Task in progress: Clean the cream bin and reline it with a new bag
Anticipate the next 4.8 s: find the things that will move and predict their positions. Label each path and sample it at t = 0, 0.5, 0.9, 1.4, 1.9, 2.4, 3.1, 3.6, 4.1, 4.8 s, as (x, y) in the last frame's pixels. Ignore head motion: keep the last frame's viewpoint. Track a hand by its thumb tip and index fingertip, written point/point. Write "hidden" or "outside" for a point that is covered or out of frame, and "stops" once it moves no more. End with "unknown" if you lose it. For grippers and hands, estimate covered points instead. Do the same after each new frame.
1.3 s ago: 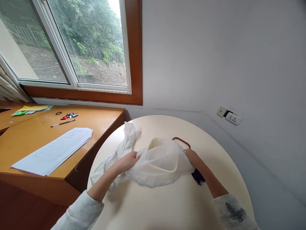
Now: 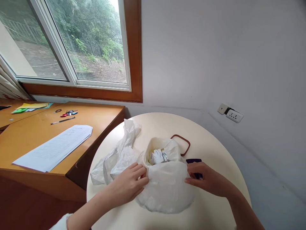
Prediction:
translucent white bin liner bag: (165, 184) (168, 175) (168, 192) (166, 190) (165, 192) (165, 191) (164, 189) (163, 191) (165, 195) (168, 195)
left hand: (142, 181)/(143, 187) (134, 172)/(135, 177) (133, 195)/(137, 201) (146, 193)/(145, 194) (159, 140)/(160, 138) (159, 137)/(161, 141) (154, 138)/(154, 140) (151, 140)/(151, 144) (157, 162)/(157, 158) (145, 153)/(142, 159)
right hand: (186, 180)/(198, 182) (195, 167)/(200, 173) (201, 196)/(210, 198) (183, 185)/(186, 193) (186, 148)/(182, 142) (175, 138)/(174, 141) (169, 133)/(168, 134) (176, 132)/(173, 134) (179, 157)/(177, 152) (195, 151)/(193, 152)

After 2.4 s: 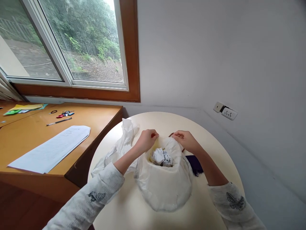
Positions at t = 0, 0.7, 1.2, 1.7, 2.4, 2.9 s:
translucent white bin liner bag: (164, 185) (163, 183) (163, 185) (164, 189) (167, 190) (166, 192)
left hand: (158, 135)/(159, 138) (152, 136)/(153, 138) (150, 138)/(150, 142) (156, 159)/(156, 155) (144, 151)/(142, 156) (146, 152)/(147, 155)
right hand: (173, 136)/(172, 138) (167, 130)/(166, 132) (174, 130)/(171, 132) (178, 153)/(175, 149) (193, 148)/(190, 149) (186, 154)/(181, 150)

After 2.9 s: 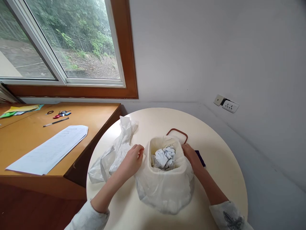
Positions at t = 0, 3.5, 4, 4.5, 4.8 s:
translucent white bin liner bag: (165, 190) (165, 199) (165, 198) (169, 194) (168, 195)
left hand: (144, 150)/(144, 153) (164, 185)/(153, 149) (163, 183)/(153, 149) (162, 184)/(146, 148) (159, 180)/(145, 147)
right hand: (185, 150)/(180, 146) (166, 187)/(166, 161) (172, 184)/(170, 156) (185, 141)/(182, 140) (175, 143)/(174, 144)

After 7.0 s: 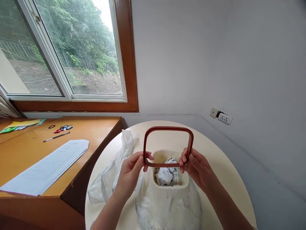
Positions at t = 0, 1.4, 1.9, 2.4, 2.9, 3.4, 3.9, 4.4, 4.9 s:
brown square bin rim ring: (168, 147) (171, 167) stops
left hand: (143, 156)/(151, 156) (164, 187)/(169, 187) (161, 188)/(166, 187) (156, 182)/(154, 149) (158, 186)/(156, 147) stops
right hand: (190, 154)/(185, 155) (183, 154)/(177, 146) (181, 156)/(175, 148) (185, 177)/(183, 146) unknown

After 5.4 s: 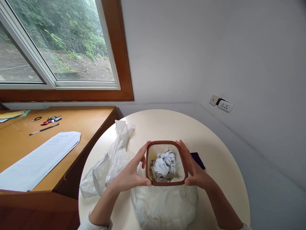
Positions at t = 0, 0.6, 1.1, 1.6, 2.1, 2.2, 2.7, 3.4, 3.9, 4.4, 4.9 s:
translucent white bin liner bag: (164, 205) (164, 205) (164, 205) (164, 205) (164, 205) (164, 205) (164, 205) (164, 199) (163, 166) (161, 149) (160, 142)
small cream bin: (166, 169) (166, 169) (166, 169) (166, 169) (166, 169) (166, 169) (166, 169) (162, 165) (155, 148) (148, 135) (147, 128)
brown square bin rim ring: (166, 163) (167, 163) (167, 163) (167, 163) (167, 163) (167, 163) (166, 163) (161, 157) (153, 138) (148, 127) (147, 122)
purple cloth: (198, 160) (198, 160) (198, 160) (198, 160) (198, 160) (198, 160) (198, 160) (198, 160) (193, 164) (191, 162) (191, 163)
left hand: (152, 183)/(149, 142) (152, 183)/(149, 142) (152, 183)/(148, 142) (152, 183)/(149, 142) (152, 183)/(148, 142) (152, 183)/(148, 143) (152, 183)/(148, 143) (147, 167)/(148, 164) (156, 150)/(151, 153) (160, 133)/(158, 136) (161, 123)/(157, 121)

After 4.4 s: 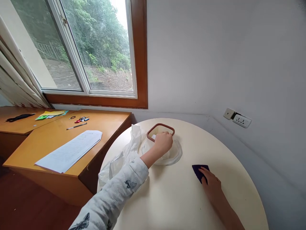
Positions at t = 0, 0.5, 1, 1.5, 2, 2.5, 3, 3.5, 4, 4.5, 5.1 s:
translucent white bin liner bag: (171, 153) (170, 147) (162, 147) (161, 145) stops
purple cloth: (200, 172) (200, 172) (200, 174) (172, 177) (152, 169) (151, 167) (151, 165) (153, 164) stops
left hand: (171, 138)/(169, 141) (172, 130)/(169, 128) (156, 134)/(158, 133) (158, 134)/(160, 133) (144, 152)/(145, 151) (141, 166)/(141, 159) (139, 162)/(139, 159) (145, 189)/(147, 193) (159, 211)/(165, 192) unknown
right hand: (204, 177)/(199, 170) (203, 176)/(197, 171) (202, 180)/(196, 172) (177, 189)/(167, 177) (152, 178)/(147, 168) (151, 176)/(146, 166) (156, 172)/(153, 171) (187, 190)/(188, 198) (183, 209)/(178, 190) (180, 216)/(175, 190) (180, 213)/(175, 190)

